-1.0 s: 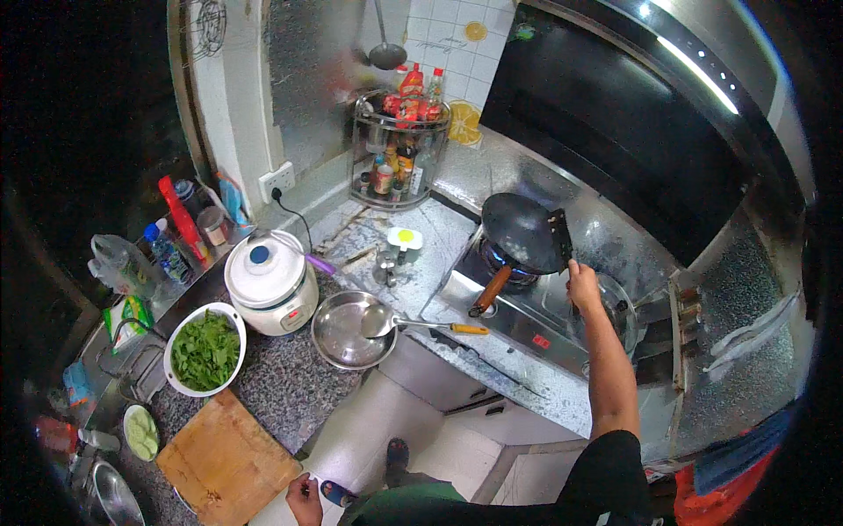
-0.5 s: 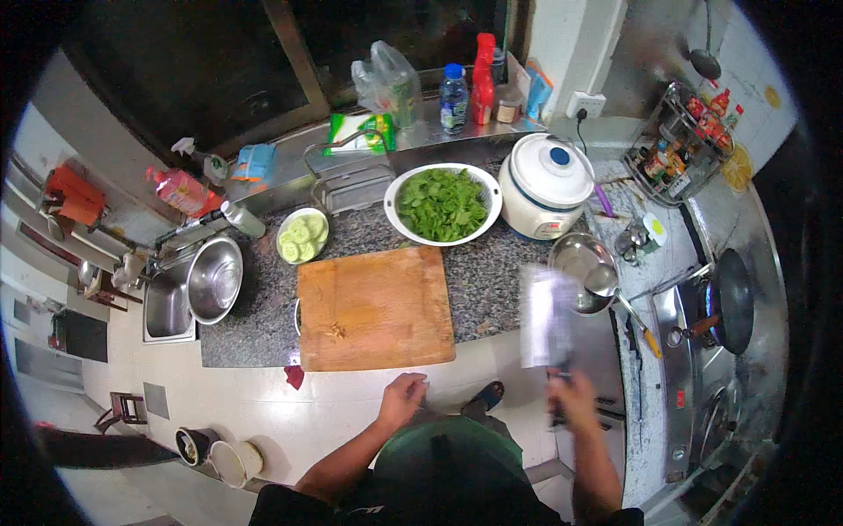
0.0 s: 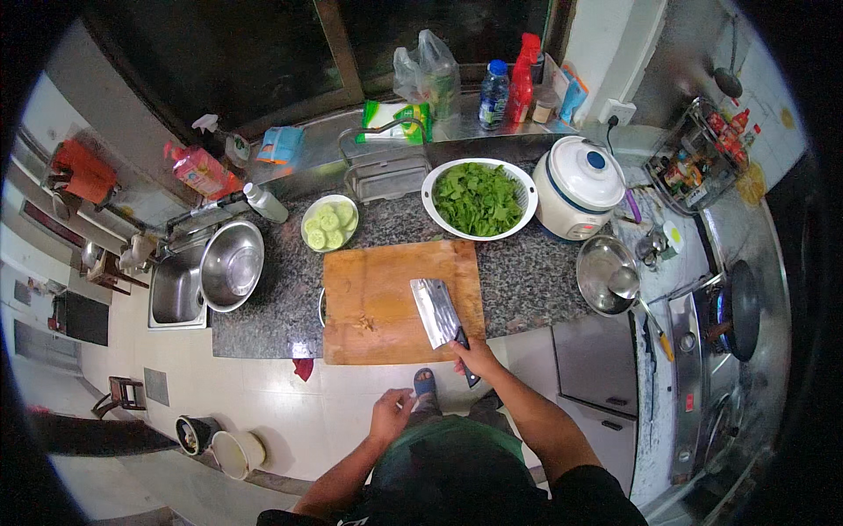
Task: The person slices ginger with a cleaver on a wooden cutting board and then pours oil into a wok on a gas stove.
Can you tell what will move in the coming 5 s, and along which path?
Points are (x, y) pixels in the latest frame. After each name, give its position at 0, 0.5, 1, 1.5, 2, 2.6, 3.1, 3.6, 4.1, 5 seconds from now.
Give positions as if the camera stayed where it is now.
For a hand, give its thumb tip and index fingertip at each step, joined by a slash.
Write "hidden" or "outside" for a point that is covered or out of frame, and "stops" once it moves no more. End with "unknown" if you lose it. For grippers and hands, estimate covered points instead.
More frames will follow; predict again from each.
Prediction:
steel cleaver with black handle: (441, 325) (441, 325) (442, 324) (441, 325) (441, 325) (441, 325) (441, 325) (439, 322) (419, 326) (441, 322)
small bunch of ginger slices: (364, 322) (364, 322) (364, 322) (364, 322) (364, 322) (364, 322) (348, 304) (359, 322) (364, 327) (439, 324)
bits of chopped garlic: (427, 292) (421, 290) (417, 289) (488, 338) (629, 378) hidden hidden hidden hidden hidden
left hand: (413, 396)/(409, 389) (418, 299)/(419, 289) (415, 295)/(415, 291) (497, 346)/(499, 342) (630, 389)/(642, 368) (515, 382)/(506, 365) (347, 299)/(341, 290) (360, 331)/(363, 321) (367, 333)/(372, 324) (436, 322)/(434, 317)
right hand: (449, 346)/(455, 352) (450, 351)/(467, 338) (456, 356)/(474, 343) (533, 375)/(528, 365) (647, 384)/(640, 372) (728, 360)/(733, 351) (480, 379)/(491, 357) (468, 373)/(478, 357) (451, 375)/(459, 364) (479, 400)/(492, 382)

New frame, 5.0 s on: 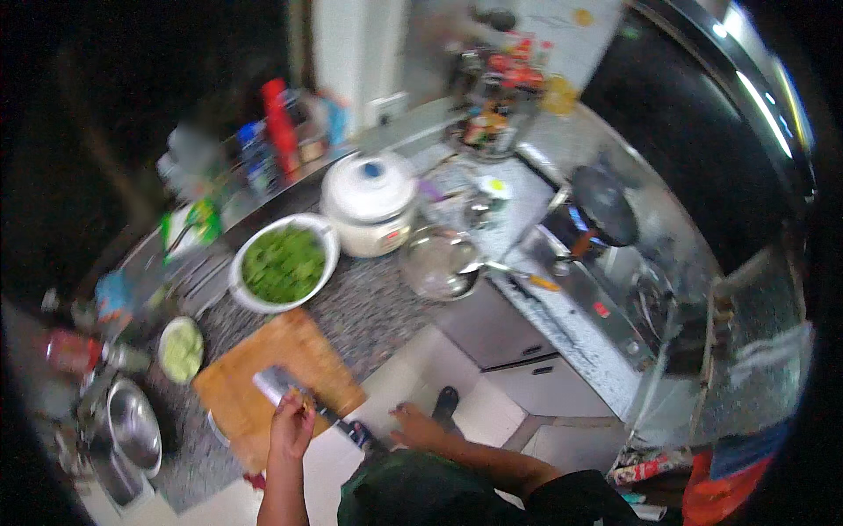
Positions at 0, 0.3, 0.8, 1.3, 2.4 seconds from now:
small bunch of ginger slices: (302, 398) (472, 297) (625, 215) hidden hidden
white colander of leafy greens: (283, 264) (283, 264) (283, 264) (283, 264) (266, 273)
left hand: (297, 398)/(293, 395) (473, 294)/(470, 284) (609, 182)/(595, 185) (369, 318)/(374, 328) (227, 296)/(218, 301)
right hand: (391, 434)/(392, 411) (466, 422)/(467, 411) (504, 420)/(503, 411) (501, 413)/(501, 409) (503, 366)/(510, 359)

